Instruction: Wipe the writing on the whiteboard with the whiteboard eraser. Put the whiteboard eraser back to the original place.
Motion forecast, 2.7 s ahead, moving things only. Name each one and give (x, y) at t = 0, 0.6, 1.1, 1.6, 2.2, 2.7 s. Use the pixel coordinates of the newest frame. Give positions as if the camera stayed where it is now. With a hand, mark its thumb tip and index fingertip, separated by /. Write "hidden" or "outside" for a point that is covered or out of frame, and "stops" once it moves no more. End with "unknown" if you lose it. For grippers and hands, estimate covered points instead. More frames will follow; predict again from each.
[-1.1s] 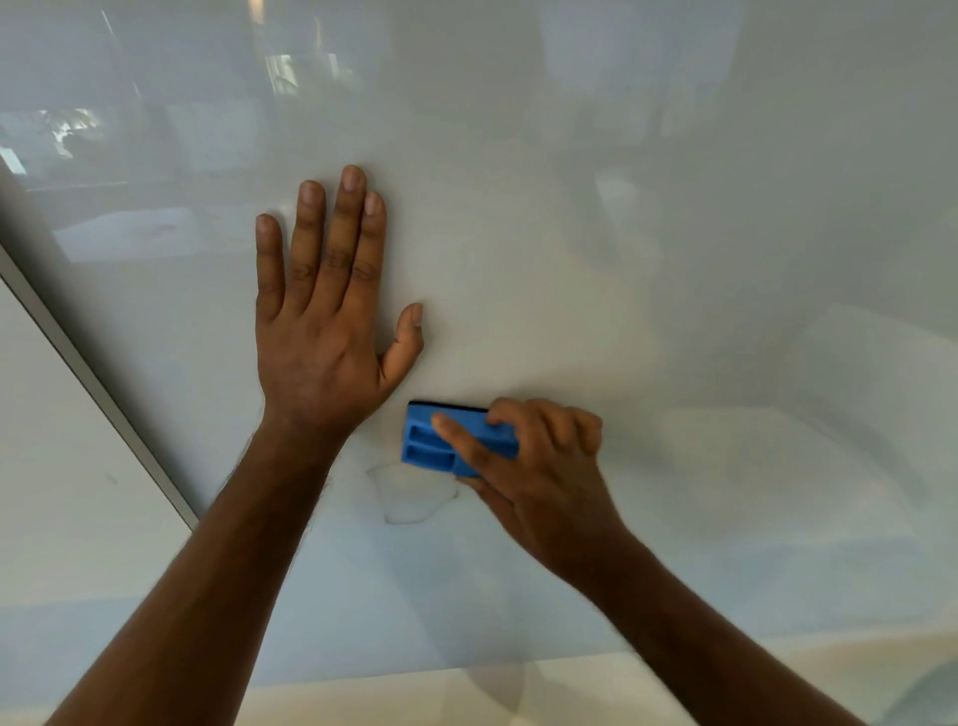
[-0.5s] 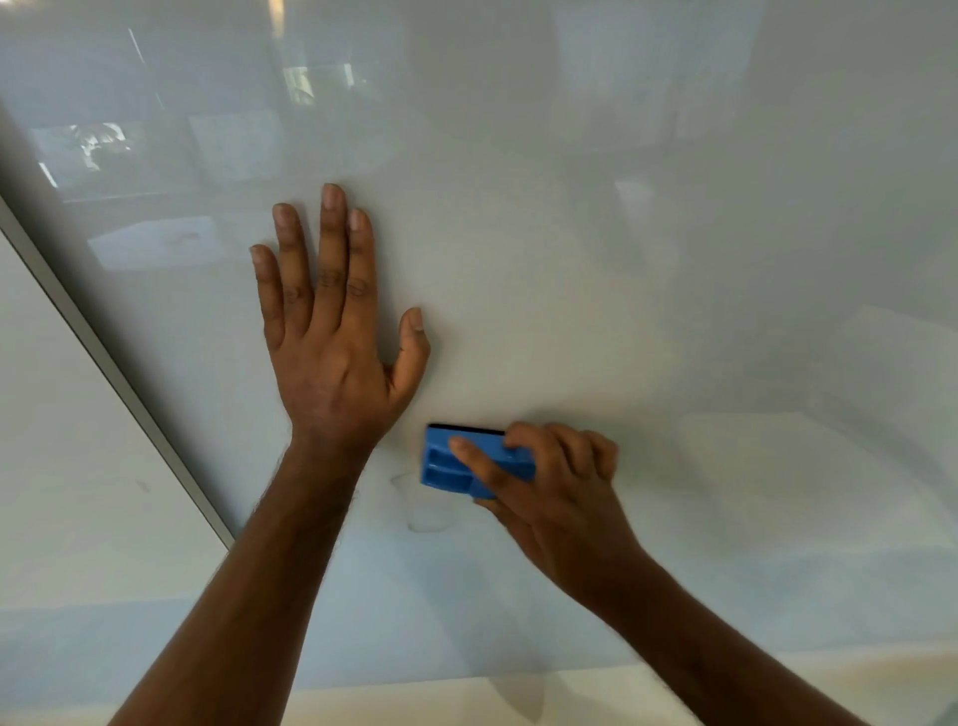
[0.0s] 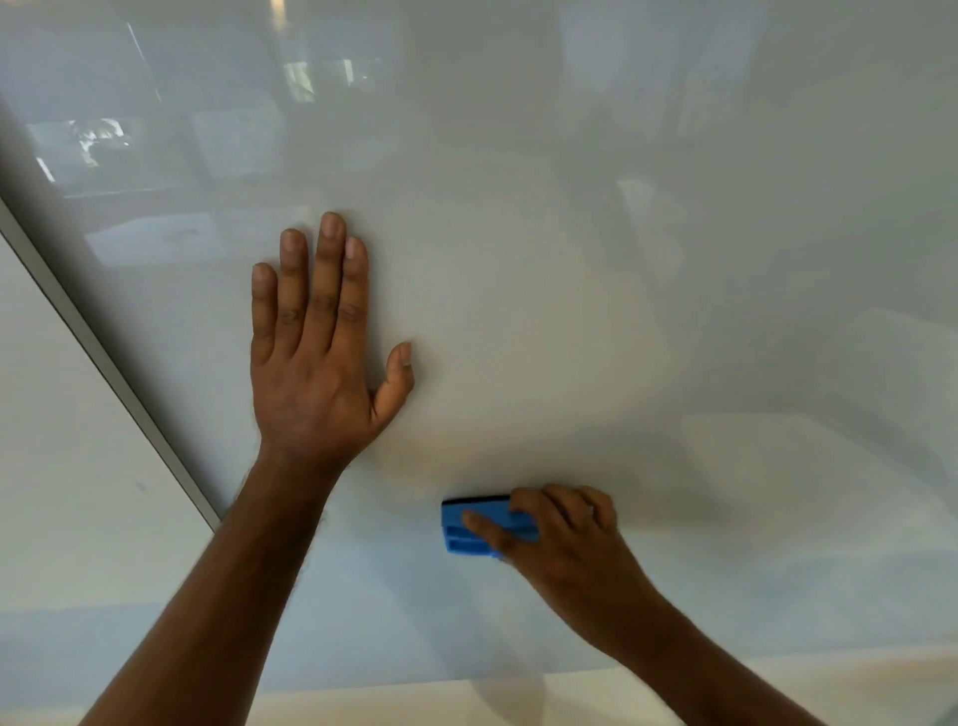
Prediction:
blue whiteboard eraser: (500, 524) (480, 562) (729, 411) outside outside outside
left hand: (392, 330)/(325, 241) (385, 332)/(327, 245) (381, 335)/(321, 246) (531, 412)/(439, 351) (862, 642)/(824, 546) outside/(856, 683)
right hand: (512, 528)/(478, 495) (518, 566)/(464, 548) (720, 434)/(715, 374) outside outside outside

